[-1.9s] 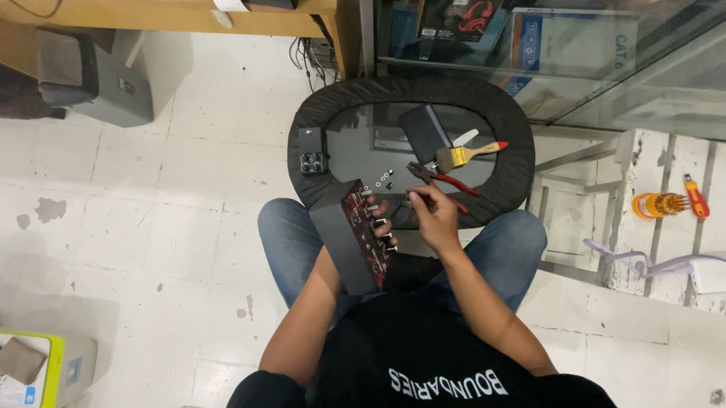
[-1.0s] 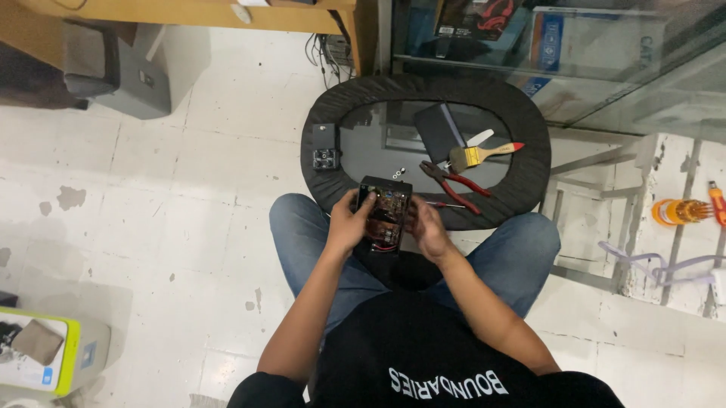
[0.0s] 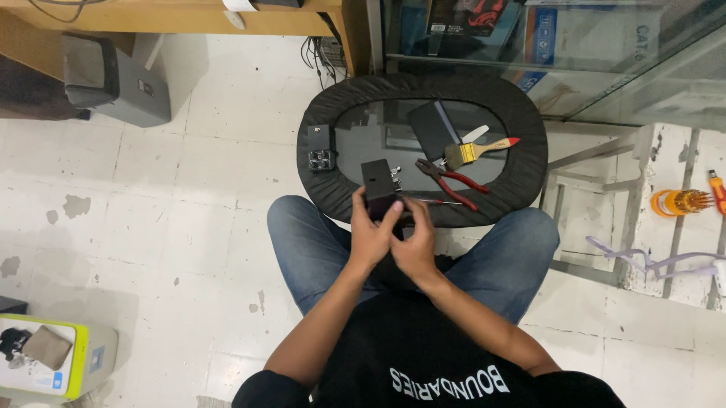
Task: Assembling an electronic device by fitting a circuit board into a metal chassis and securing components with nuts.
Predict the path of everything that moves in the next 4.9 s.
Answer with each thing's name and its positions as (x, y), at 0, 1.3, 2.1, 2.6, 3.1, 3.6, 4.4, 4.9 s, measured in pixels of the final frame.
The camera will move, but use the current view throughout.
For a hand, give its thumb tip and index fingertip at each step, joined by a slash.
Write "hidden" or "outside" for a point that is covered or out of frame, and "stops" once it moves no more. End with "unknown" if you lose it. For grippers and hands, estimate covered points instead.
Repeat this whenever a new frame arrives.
small silver washer: hidden hidden hidden (375, 174) (348, 187) (346, 198) hidden hidden
left hand: (402, 205)/(375, 185) (272, 200)/(305, 181) (276, 206)/(311, 189) (296, 208)/(328, 195) (320, 209)/(342, 201) (337, 224)/(345, 200) (340, 227)/(345, 198) (270, 215)/(298, 195)
right hand: (376, 223)/(397, 199) (393, 187)/(392, 181) (384, 183)/(386, 177) (368, 178)/(373, 170) (352, 190)/(349, 187) (350, 206)/(347, 205) (369, 201)/(374, 187) (396, 176)/(390, 171)

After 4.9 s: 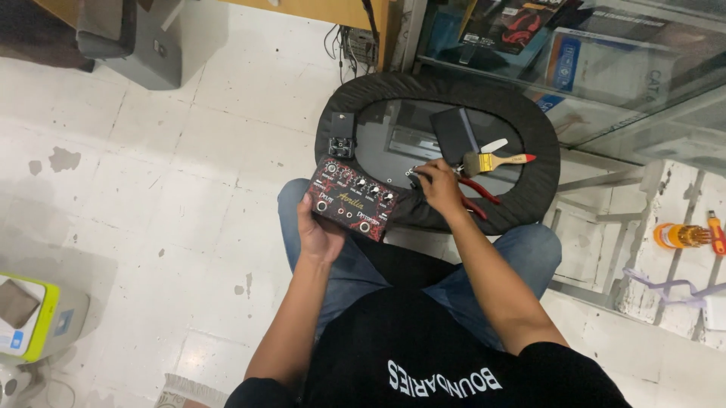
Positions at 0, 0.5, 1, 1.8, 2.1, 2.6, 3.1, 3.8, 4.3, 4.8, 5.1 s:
small silver ring fastener: hidden hidden (416, 168) (409, 197) (412, 199) (413, 197) (411, 197) (411, 206) (410, 208) (407, 205) (403, 202)
left hand: (305, 191)/(332, 177) (300, 196)/(324, 183) (326, 199)/(352, 186) (378, 214)/(377, 193) (377, 215)/(381, 193) (372, 213)/(380, 190) (373, 214)/(381, 191) (373, 213)/(384, 192) (374, 218)/(384, 193) (370, 219)/(381, 193) (378, 226)/(385, 197)
right hand: (422, 174)/(416, 168) (414, 173)/(414, 168) (415, 176)/(419, 172) (409, 201)/(411, 197) (414, 202)/(414, 200) (419, 198)/(421, 193) (415, 200)/(410, 193) (412, 204)/(415, 200) (411, 205)/(413, 200) (406, 210)/(411, 197) (404, 201)/(407, 193)

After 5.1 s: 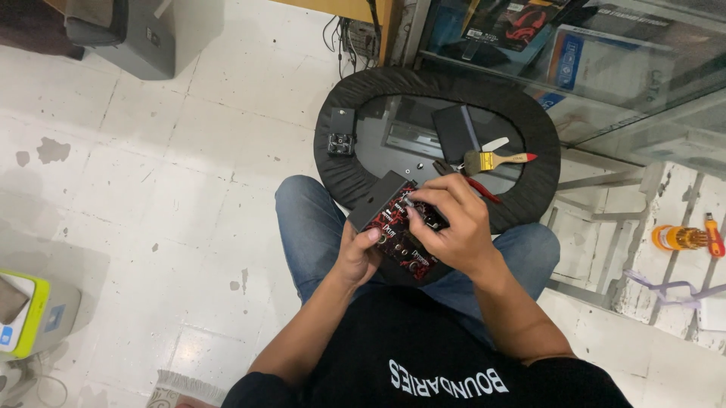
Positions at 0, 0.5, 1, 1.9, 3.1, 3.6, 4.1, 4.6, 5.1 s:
small silver hex nut: hidden hidden hidden hidden (393, 162) (386, 202) (394, 207) stops
left hand: (379, 226)/(387, 196) (350, 211)/(372, 193) (281, 201)/(309, 181) (322, 207)/(345, 193) (305, 212)/(318, 189) (346, 214)/(354, 196) (357, 219)/(364, 202) (367, 219)/(366, 201) (379, 226)/(373, 207)
right hand: (408, 202)/(411, 194) (461, 175)/(459, 165) (418, 176)/(418, 171) (408, 173)/(411, 170) (396, 165)/(395, 160) (385, 207)/(386, 202) (393, 210)/(394, 206) (395, 208)/(392, 200) (395, 211)/(402, 205)

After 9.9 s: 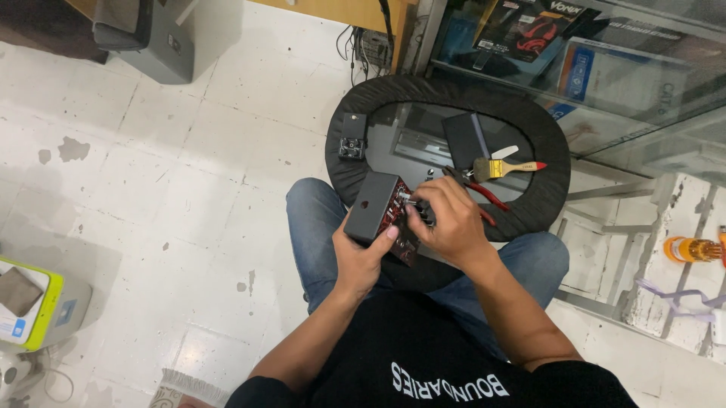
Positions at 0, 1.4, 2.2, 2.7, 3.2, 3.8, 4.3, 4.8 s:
small silver hex nut: (406, 201) (415, 204) (419, 200) (423, 199) stops
left hand: (398, 228)/(381, 204) (410, 239)/(392, 213) (411, 235)/(395, 211) (414, 233)/(398, 210) (413, 235)/(397, 212) (410, 237)/(393, 207) (412, 240)/(390, 193) (418, 244)/(393, 196)
right hand: (405, 202)/(412, 198) (418, 206)/(422, 200) (416, 205)/(423, 197) (421, 205)/(427, 199) (421, 203)/(429, 201) (427, 205)/(428, 202) (429, 203)/(426, 197) (425, 205)/(431, 202)

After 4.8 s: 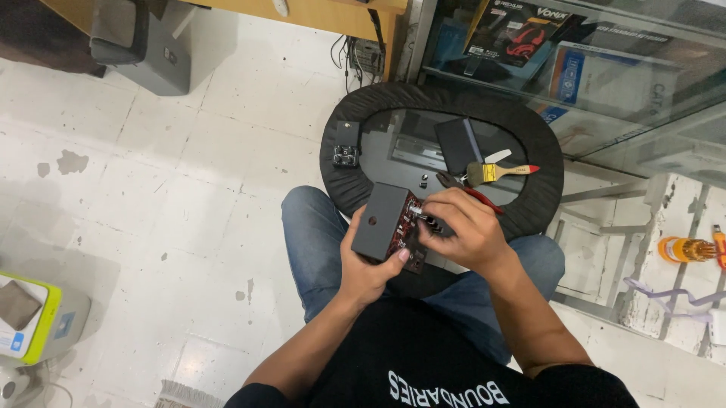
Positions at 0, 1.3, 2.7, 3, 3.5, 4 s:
right hand: (414, 214)/(420, 211) (413, 214)/(424, 207) (422, 212)/(435, 207) (426, 212)/(442, 208) (418, 209)/(431, 204) (418, 211)/(429, 199)

